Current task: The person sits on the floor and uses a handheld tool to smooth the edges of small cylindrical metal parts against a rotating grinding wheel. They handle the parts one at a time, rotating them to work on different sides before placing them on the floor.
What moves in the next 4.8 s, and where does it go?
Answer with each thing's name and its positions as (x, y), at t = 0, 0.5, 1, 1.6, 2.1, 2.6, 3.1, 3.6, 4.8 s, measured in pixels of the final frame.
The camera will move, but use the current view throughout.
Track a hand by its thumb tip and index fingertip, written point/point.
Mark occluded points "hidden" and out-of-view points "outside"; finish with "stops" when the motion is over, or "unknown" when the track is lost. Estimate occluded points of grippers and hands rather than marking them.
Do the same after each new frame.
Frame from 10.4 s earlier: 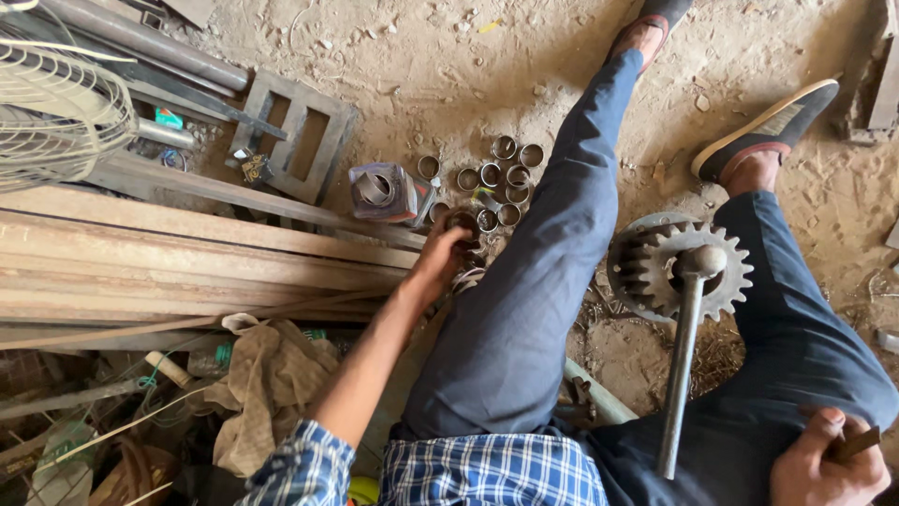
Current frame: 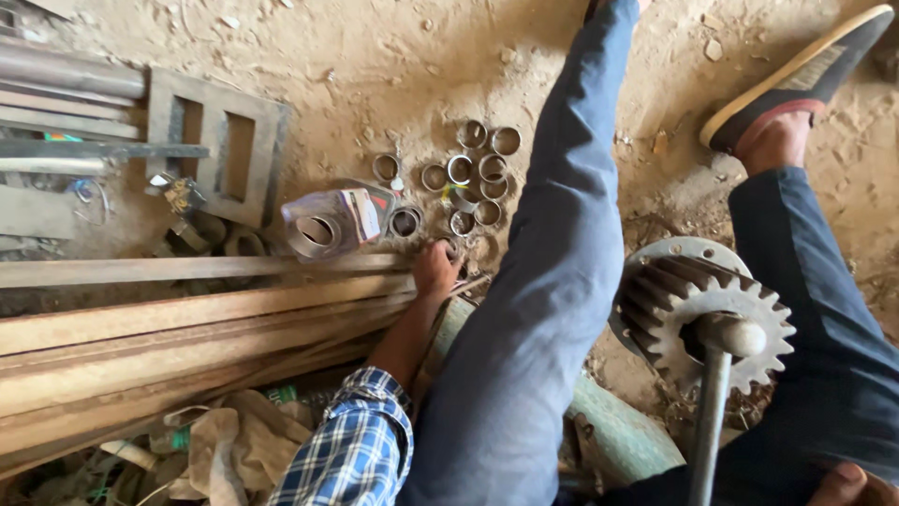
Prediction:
metal ring: (451, 252) (430, 246) (405, 225) (401, 220) (410, 221) (410, 221) hidden hidden hidden
metal ring: (465, 197) (465, 197) (465, 197) (465, 197) (469, 194) (444, 221) (402, 224) stops
left hand: (464, 253)/(455, 251) (431, 248)/(428, 246) (403, 230)/(403, 228) (394, 229)/(389, 227) (475, 218)/(473, 191) (445, 241)/(449, 236) (406, 248)/(405, 243) (405, 242)/(403, 237) (456, 232)/(455, 224)

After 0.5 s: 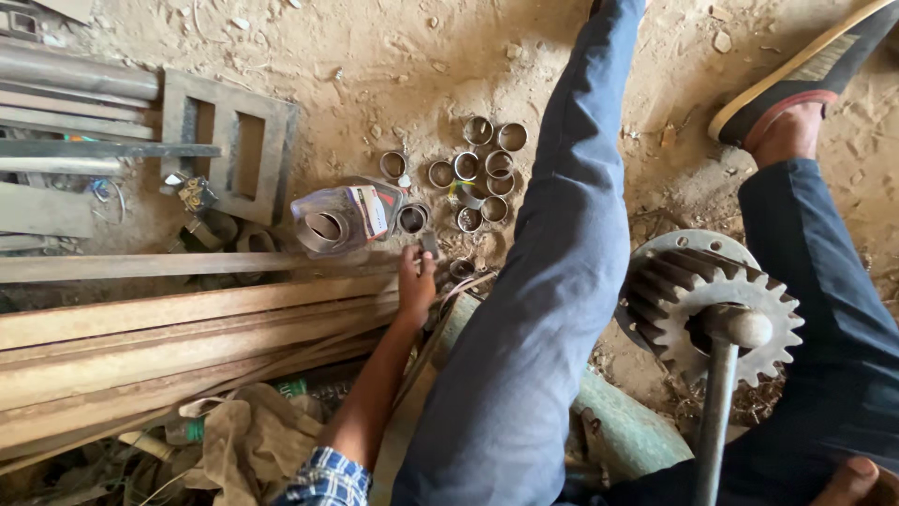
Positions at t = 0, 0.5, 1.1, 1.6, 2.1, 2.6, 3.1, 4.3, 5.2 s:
metal ring: (427, 246) (402, 226) (398, 221) (406, 221) (406, 221) hidden hidden hidden hidden
metal ring: (472, 194) (472, 194) (472, 194) (464, 194) (440, 221) (399, 225) (396, 222) (393, 227) hidden
metal ring: (469, 219) (469, 219) (469, 219) (469, 219) (469, 219) (469, 219) (469, 219) (458, 213) (387, 230)
left hand: (428, 248)/(425, 247) (401, 231)/(400, 229) (392, 230)/(386, 228) (471, 218)/(469, 191) (442, 241)/(445, 235) (403, 249)/(402, 243) (402, 243)/(399, 238) (452, 232)/(452, 224) (398, 238)/(385, 231)

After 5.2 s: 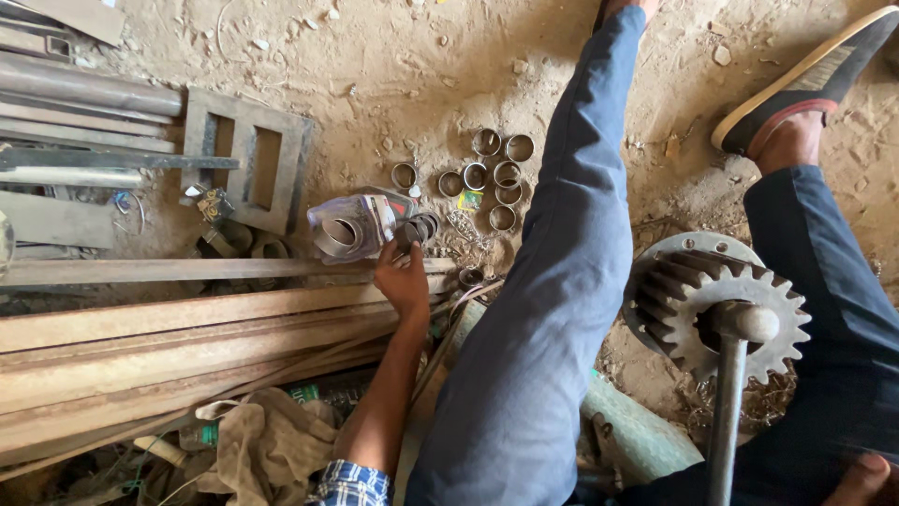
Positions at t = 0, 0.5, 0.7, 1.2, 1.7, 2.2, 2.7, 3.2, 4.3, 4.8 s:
metal ring: (475, 176) (475, 176) (475, 176) (475, 176) (479, 186) (403, 259) (404, 240) stops
left hand: (416, 241)/(404, 235) (422, 244)/(406, 235) (421, 254)/(403, 254) (500, 226)/(491, 185) (483, 204)/(484, 176) (412, 280)/(414, 266) (403, 266)/(408, 252) (406, 263)/(410, 246) (448, 259)/(442, 241) (476, 206)/(467, 183)

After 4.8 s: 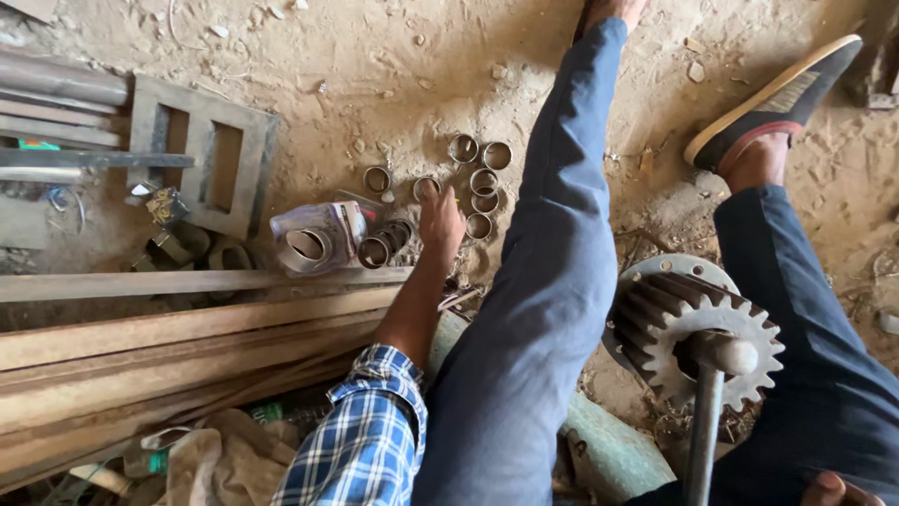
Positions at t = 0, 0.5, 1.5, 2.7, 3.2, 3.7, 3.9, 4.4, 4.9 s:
metal ring: (426, 190) (453, 233) (374, 274) (385, 256) (385, 256) hidden hidden hidden hidden
metal ring: (483, 183) (483, 183) (483, 183) (483, 183) (492, 211) (379, 285) (375, 285) (375, 274) (375, 268)
flat metal hand tool: hidden hidden (860, 489) hidden hidden hidden (861, 504) (858, 501) outside
left hand: (460, 214)/(451, 190) (463, 240)/(450, 222) (392, 268)/(377, 256) (486, 253)/(480, 225) (493, 214)/(491, 210) (389, 316)/(395, 295) (381, 314)/(385, 294) (379, 306)/(382, 289) (373, 298)/(378, 280)

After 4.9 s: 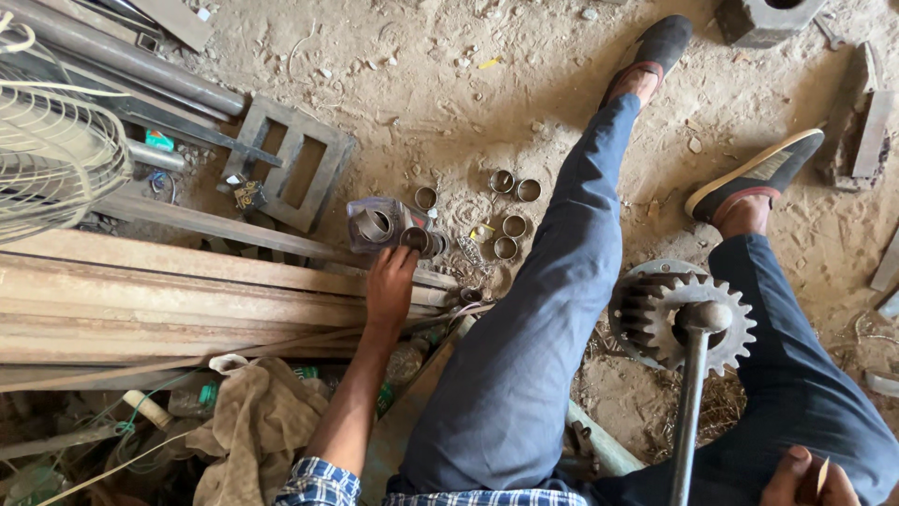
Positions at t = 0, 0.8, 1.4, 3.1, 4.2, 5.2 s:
flat metal hand tool: (820, 477) (819, 473) (826, 470) hidden (744, 425) (727, 411)
left hand: (409, 267)/(414, 252) (406, 267)/(413, 252) (409, 272)/(414, 262) (511, 237)/(514, 225) (689, 377)/(709, 356) (698, 399)/(722, 354)
right hand: (802, 450)/(790, 462) (802, 448)/(789, 491) (810, 458)/(799, 488) (760, 389)/(751, 386) (720, 401)/(742, 392) (705, 392)/(725, 381)

